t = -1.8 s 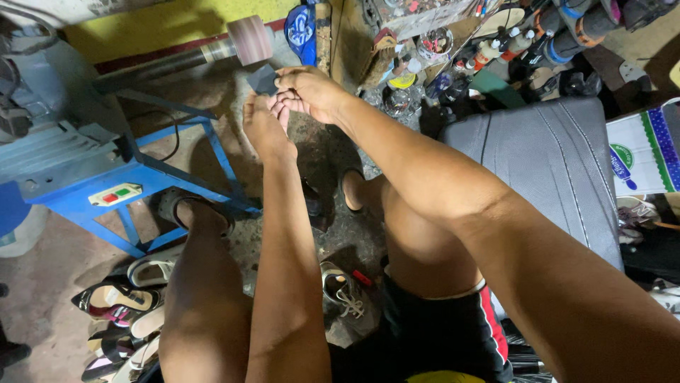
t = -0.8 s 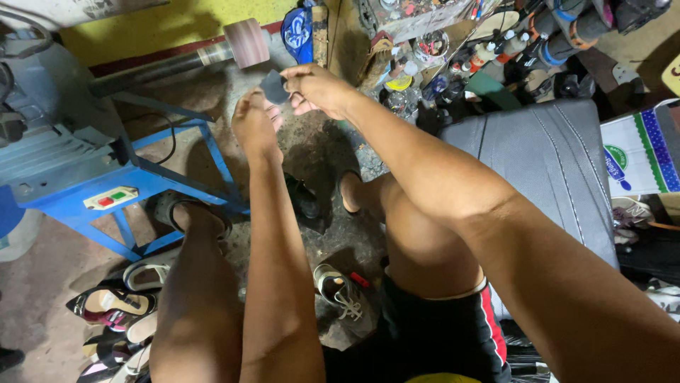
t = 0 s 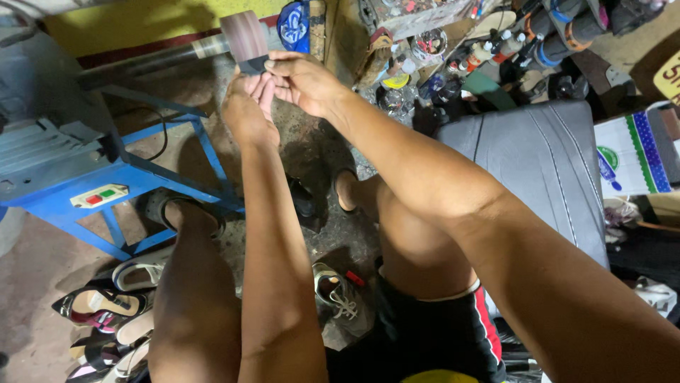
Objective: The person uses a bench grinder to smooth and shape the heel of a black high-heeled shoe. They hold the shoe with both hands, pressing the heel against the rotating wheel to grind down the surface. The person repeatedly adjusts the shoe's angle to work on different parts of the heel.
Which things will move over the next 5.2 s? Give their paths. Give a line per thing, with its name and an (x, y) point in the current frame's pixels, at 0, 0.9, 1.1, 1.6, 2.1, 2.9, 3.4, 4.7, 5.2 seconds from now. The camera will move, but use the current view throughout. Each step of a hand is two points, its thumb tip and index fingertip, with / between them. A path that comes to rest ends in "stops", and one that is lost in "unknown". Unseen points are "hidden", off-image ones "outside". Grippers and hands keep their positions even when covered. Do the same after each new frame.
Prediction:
dark rubber heel piece: (254, 65) (264, 78) (260, 74) (262, 76) (250, 67) (263, 71) (248, 68) (258, 67) (257, 72)
left hand: (240, 67)/(245, 51) (252, 83)/(254, 69) (252, 83)/(250, 64) (245, 78)/(250, 71) (232, 66)/(243, 51) (252, 80)/(257, 64) (234, 73)/(238, 60) (235, 73)/(249, 65) (247, 77)/(250, 71)
right hand: (265, 58)/(258, 51) (278, 78)/(270, 69) (273, 73)/(266, 73) (269, 78)/(264, 79) (263, 60)/(251, 50) (277, 70)/(261, 63) (263, 61)/(249, 50) (271, 69)/(255, 59) (261, 77)/(253, 76)

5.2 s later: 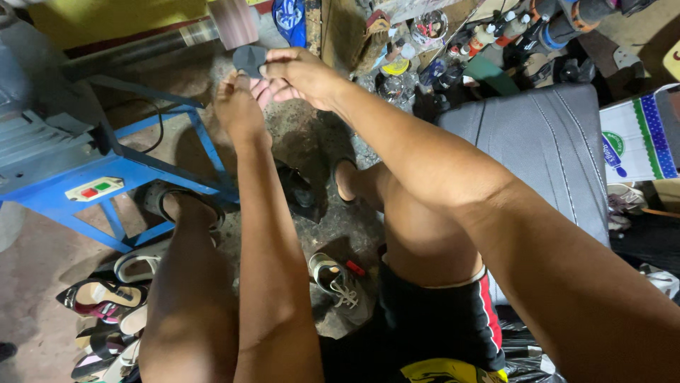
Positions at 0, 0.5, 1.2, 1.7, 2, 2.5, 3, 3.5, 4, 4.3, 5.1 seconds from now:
dark rubber heel piece: (250, 60) (244, 50) (248, 55) (259, 61) (250, 54) (262, 67) (252, 52) (245, 46) (253, 64) (252, 68) (255, 131)
left hand: (240, 65)/(243, 59) (227, 53)/(236, 35) (240, 61)/(245, 47) (243, 71)/(247, 61) (231, 54)/(243, 47) (244, 70)/(248, 62) (239, 58)/(246, 49) (223, 45)/(235, 40) (242, 72)/(245, 67) (245, 68)/(249, 70) (246, 115)/(252, 119)
right hand: (254, 65)/(246, 63) (250, 36)/(237, 28) (262, 50)/(247, 43) (267, 56)/(257, 62) (260, 50)/(247, 50) (267, 57)/(252, 54) (263, 43)/(252, 46) (250, 29)/(241, 37) (263, 58)/(256, 60) (261, 62)/(254, 68) (384, 223)/(377, 208)

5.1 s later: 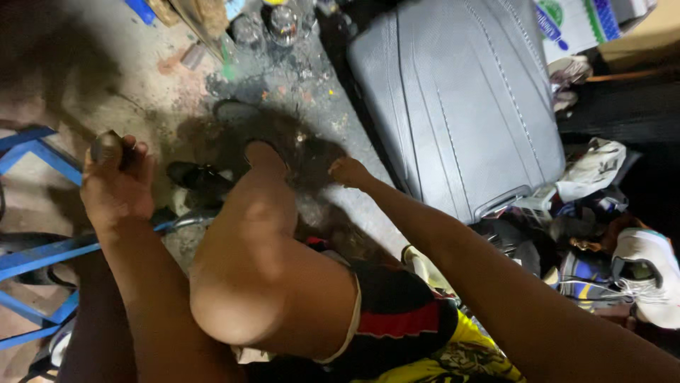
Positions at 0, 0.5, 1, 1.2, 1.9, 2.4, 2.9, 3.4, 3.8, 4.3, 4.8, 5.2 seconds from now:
dark rubber heel piece: (123, 154) (160, 184) (172, 188) (176, 189) (159, 187) (155, 186) hidden hidden hidden hidden hidden hidden
dark rubber heel piece: hidden hidden (315, 155) (317, 159) (316, 166) (302, 176) (287, 127) (142, 65) (59, 76) (21, 69) (51, 77) (29, 69)
left hand: (98, 140)/(111, 141) (141, 150)/(142, 153) (141, 133)/(146, 140) (136, 159)/(147, 159) (134, 157)/(141, 158) (125, 160)/(138, 157) (178, 118)/(179, 110) (136, 85)/(146, 84) (45, 93)/(48, 86) outside (39, 92)/(33, 75) (4, 78)/(8, 61)
right hand: (332, 187)/(319, 174) (301, 151)/(303, 129) (306, 167)/(315, 161) (306, 171)/(319, 142) (308, 160)/(312, 148) (290, 184)/(304, 161) (282, 119)/(283, 116) (159, 70)/(154, 62) (69, 81)/(56, 62) (23, 65)/(23, 35) (70, 80)/(48, 68) (43, 58)/(24, 38)

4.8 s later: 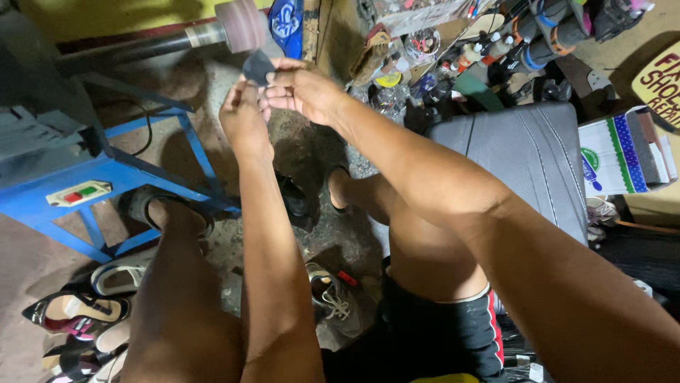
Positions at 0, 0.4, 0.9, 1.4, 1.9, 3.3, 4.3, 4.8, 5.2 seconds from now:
dark rubber heel piece: (258, 68) (252, 58) (260, 57) (244, 63) (249, 59) (246, 56) (246, 61) (247, 57) (251, 64)
left hand: (249, 73)/(250, 63) (241, 57)/(248, 49) (245, 56)/(252, 51) (232, 71)/(241, 67) (234, 54)/(249, 57) (237, 54)/(236, 39) (244, 71)/(243, 58) (241, 60)/(243, 47) (250, 76)/(250, 64)
right hand: (268, 73)/(256, 63) (262, 56)/(258, 43) (269, 56)/(268, 52) (260, 66)/(250, 58) (261, 57)/(260, 43) (256, 47)/(254, 48) (263, 59)/(253, 53) (262, 48)/(259, 50) (270, 66)/(256, 63)

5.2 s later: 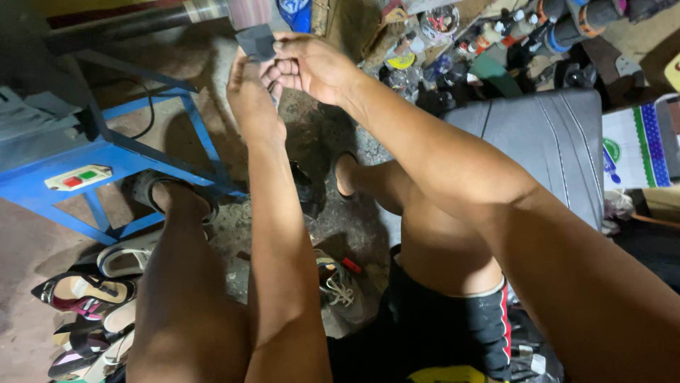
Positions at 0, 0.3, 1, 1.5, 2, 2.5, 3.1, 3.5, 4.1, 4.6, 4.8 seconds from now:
dark rubber heel piece: hidden hidden hidden hidden hidden hidden (269, 99) (265, 99) (259, 99) (251, 75) (250, 76)
dark rubber heel piece: (256, 43) (261, 47) (264, 34) (268, 33) (265, 42) (252, 39) (257, 37) (257, 44) (254, 47) (251, 30) (251, 30)
left hand: (255, 56)/(255, 42) (254, 55)/(252, 41) (256, 47)/(260, 36) (257, 46)/(257, 35) (250, 55)/(255, 54) (248, 50)/(254, 32) (254, 53)/(252, 32) (253, 57)/(253, 44) (234, 60)/(246, 57) (226, 32)/(243, 23) (226, 28)/(242, 22)
right hand: (276, 44)/(261, 41) (276, 52)/(266, 44) (275, 33)/(271, 30) (281, 37)/(274, 28) (275, 51)/(269, 47) (268, 31)/(257, 33) (269, 32)/(265, 31) (272, 44)/(263, 38) (265, 42)/(261, 48) (260, 6)/(254, 18) (257, 9)/(252, 19)

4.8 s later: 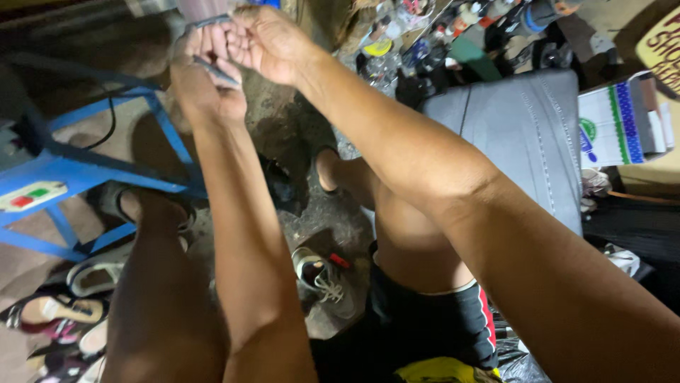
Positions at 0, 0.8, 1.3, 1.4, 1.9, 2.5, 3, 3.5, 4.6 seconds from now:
dark rubber heel piece: (216, 71) (223, 83) (219, 76) (219, 83) (219, 83) (220, 84) (222, 113) hidden hidden
dark rubber heel piece: (211, 21) (214, 29) (208, 23) (209, 26) (226, 56) (215, 28) (225, 67) hidden hidden
left hand: (184, 20)/(201, 13) (195, 48)/(205, 37) (188, 34)/(207, 23) (185, 41)/(196, 41) (205, 46)/(210, 44) (196, 47)/(196, 30) (173, 57)/(205, 58) (189, 132)/(199, 145) (289, 204)/(280, 198)
right hand: outside/(211, 9) (224, 18)/(216, 17) (215, 3)/(209, 20) (217, 10)/(210, 27) (231, 46)/(227, 55) (220, 25)/(217, 33) (231, 71)/(230, 71) (243, 123)/(246, 117) (287, 202)/(266, 199)

